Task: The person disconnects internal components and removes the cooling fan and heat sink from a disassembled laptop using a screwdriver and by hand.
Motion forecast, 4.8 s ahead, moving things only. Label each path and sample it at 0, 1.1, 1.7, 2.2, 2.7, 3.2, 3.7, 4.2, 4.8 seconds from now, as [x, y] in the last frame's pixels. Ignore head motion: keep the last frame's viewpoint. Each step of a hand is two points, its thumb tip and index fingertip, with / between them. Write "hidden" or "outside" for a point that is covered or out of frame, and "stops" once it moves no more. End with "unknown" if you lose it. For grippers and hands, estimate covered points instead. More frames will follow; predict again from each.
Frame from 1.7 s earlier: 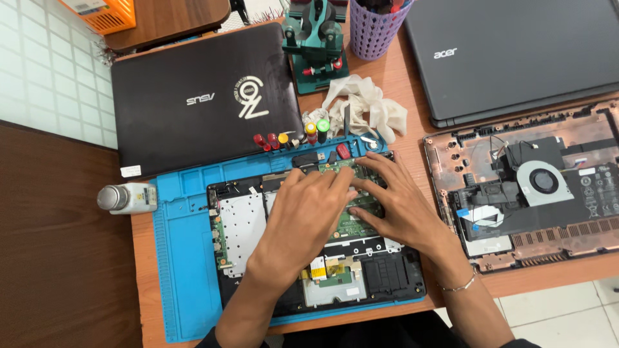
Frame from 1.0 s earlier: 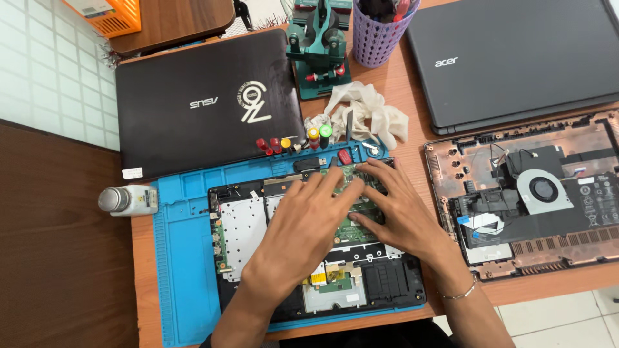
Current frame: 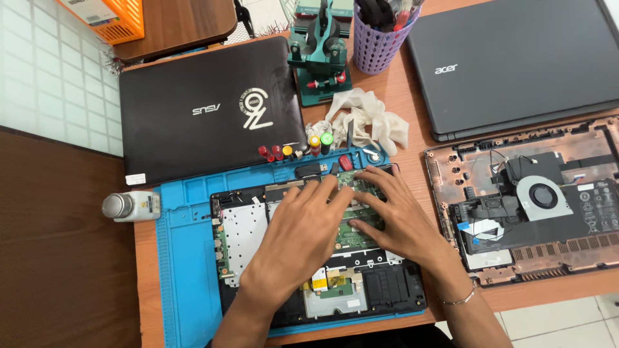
lime-green precision screwdriver: hidden [308, 209] [193, 230] [141, 247] [145, 248] [139, 248] [145, 248] [149, 245] [253, 229]
left hand: [332, 217]/[344, 196] [312, 214]/[299, 211] [187, 236]/[182, 227] [134, 255]/[130, 246] [138, 258]/[138, 249] [133, 257]/[131, 250] [139, 255]/[141, 249] [141, 253]/[138, 247] [253, 236]/[246, 226]
right hand: [352, 226]/[350, 193] [353, 227]/[350, 196] [300, 242]/[289, 212] [226, 231]/[212, 207] [195, 239]/[182, 217] [198, 231]/[191, 211] [200, 235]/[181, 221] [212, 235]/[195, 215] [332, 222]/[320, 194]

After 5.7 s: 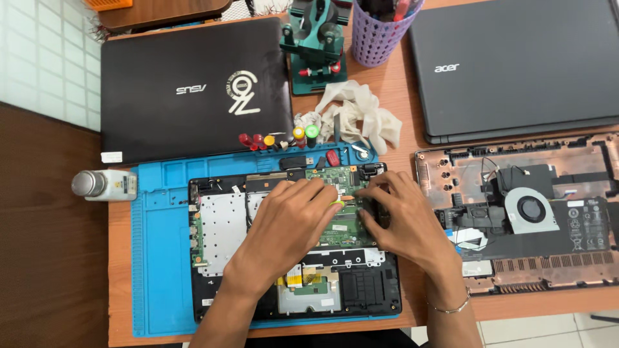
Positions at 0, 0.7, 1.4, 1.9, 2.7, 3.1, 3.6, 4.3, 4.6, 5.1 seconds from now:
left hand: [339, 209]/[331, 200] [345, 201]/[354, 194] [346, 207]/[358, 195] [348, 203]/[355, 197] [347, 201]/[359, 190] [352, 206]/[360, 196] [336, 202]/[349, 190] [345, 207]/[350, 196] [339, 212]/[349, 197] [341, 207]/[349, 195]
right hand: [362, 214]/[360, 193] [379, 207]/[371, 188] [379, 205]/[374, 191] [379, 205]/[372, 189] [378, 207]/[374, 190] [377, 207]/[375, 190] [378, 206]/[369, 188] stops

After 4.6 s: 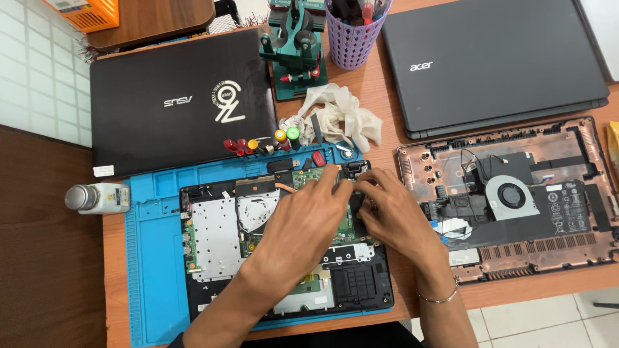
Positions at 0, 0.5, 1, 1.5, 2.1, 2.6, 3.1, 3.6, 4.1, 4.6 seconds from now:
left hand: [324, 212]/[333, 197] [325, 207]/[332, 195] [338, 198]/[326, 196] [320, 209]/[331, 191] [334, 197]/[329, 188] [337, 199]/[321, 200] [336, 198]/[318, 202] [344, 198]/[325, 192] [321, 208]/[328, 193] [336, 199]/[316, 203]

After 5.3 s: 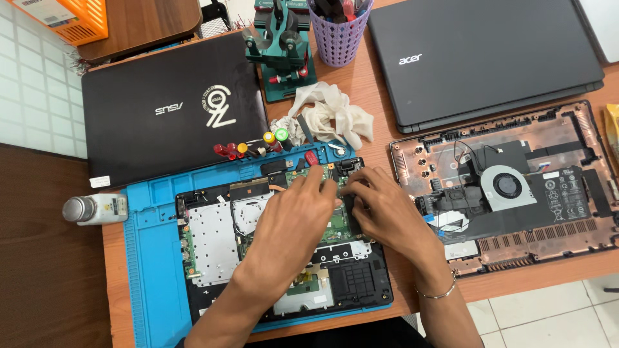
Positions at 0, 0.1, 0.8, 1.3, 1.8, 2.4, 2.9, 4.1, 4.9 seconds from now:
lime-green precision screwdriver: hidden hidden hidden [292, 212] [182, 247] [127, 257] [127, 256] [130, 256] [175, 245]
left hand: [333, 203]/[323, 194] [332, 211]/[326, 196] [328, 201]/[314, 203] [292, 220]/[279, 211] [176, 259]/[170, 247] [117, 268]/[121, 259] [117, 269]/[123, 259] [119, 269]/[125, 260] [165, 257]/[161, 249]
right hand: [356, 205]/[349, 193] [358, 204]/[350, 192] [358, 203]/[348, 189] [345, 207]/[336, 192] [249, 229]/[240, 207] [202, 242]/[165, 222] [206, 236]/[169, 219] [197, 237]/[168, 220] [237, 232]/[226, 208]

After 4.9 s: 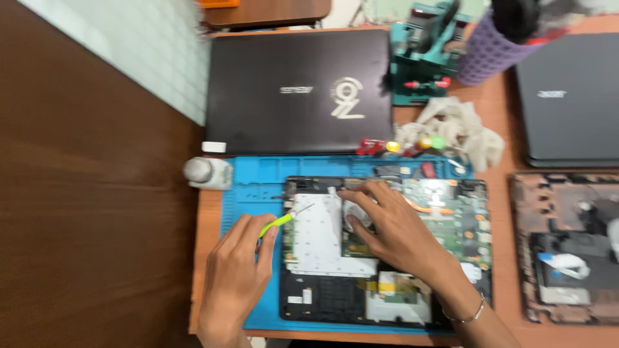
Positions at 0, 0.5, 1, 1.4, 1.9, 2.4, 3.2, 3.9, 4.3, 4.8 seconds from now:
lime-green precision screwdriver: [284, 219] [393, 217] [438, 195] [438, 192] hidden hidden hidden hidden hidden hidden
left hand: [274, 229]/[270, 221] [388, 225]/[381, 217] [433, 202]/[426, 195] [430, 201]/[425, 194] [439, 198]/[445, 194] [450, 196]/[460, 190] [440, 186]/[447, 184] [437, 191]/[445, 187] [439, 186]/[450, 178] [443, 195]/[452, 187]
right hand: [349, 221]/[342, 194] [451, 225]/[452, 205] stops

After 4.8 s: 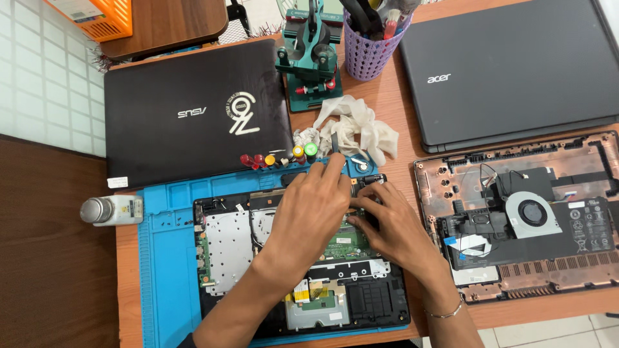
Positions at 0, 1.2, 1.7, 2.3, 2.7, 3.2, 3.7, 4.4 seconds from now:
lime-green precision screwdriver: hidden hidden hidden hidden hidden hidden [270, 219] [129, 265]
left hand: [330, 198]/[334, 190] [321, 207]/[333, 191] [314, 200]/[325, 182] [313, 211]/[327, 191] [314, 202]/[325, 184] [315, 201]/[326, 184] [268, 230]/[263, 216] [120, 276]/[118, 265]
right hand: [351, 223]/[351, 203] [352, 223]/[350, 203] [352, 222]/[349, 202] [352, 222]/[350, 202] [351, 223]/[349, 202] [349, 224]/[348, 202] [330, 225]/[327, 202] [210, 248]/[193, 223]

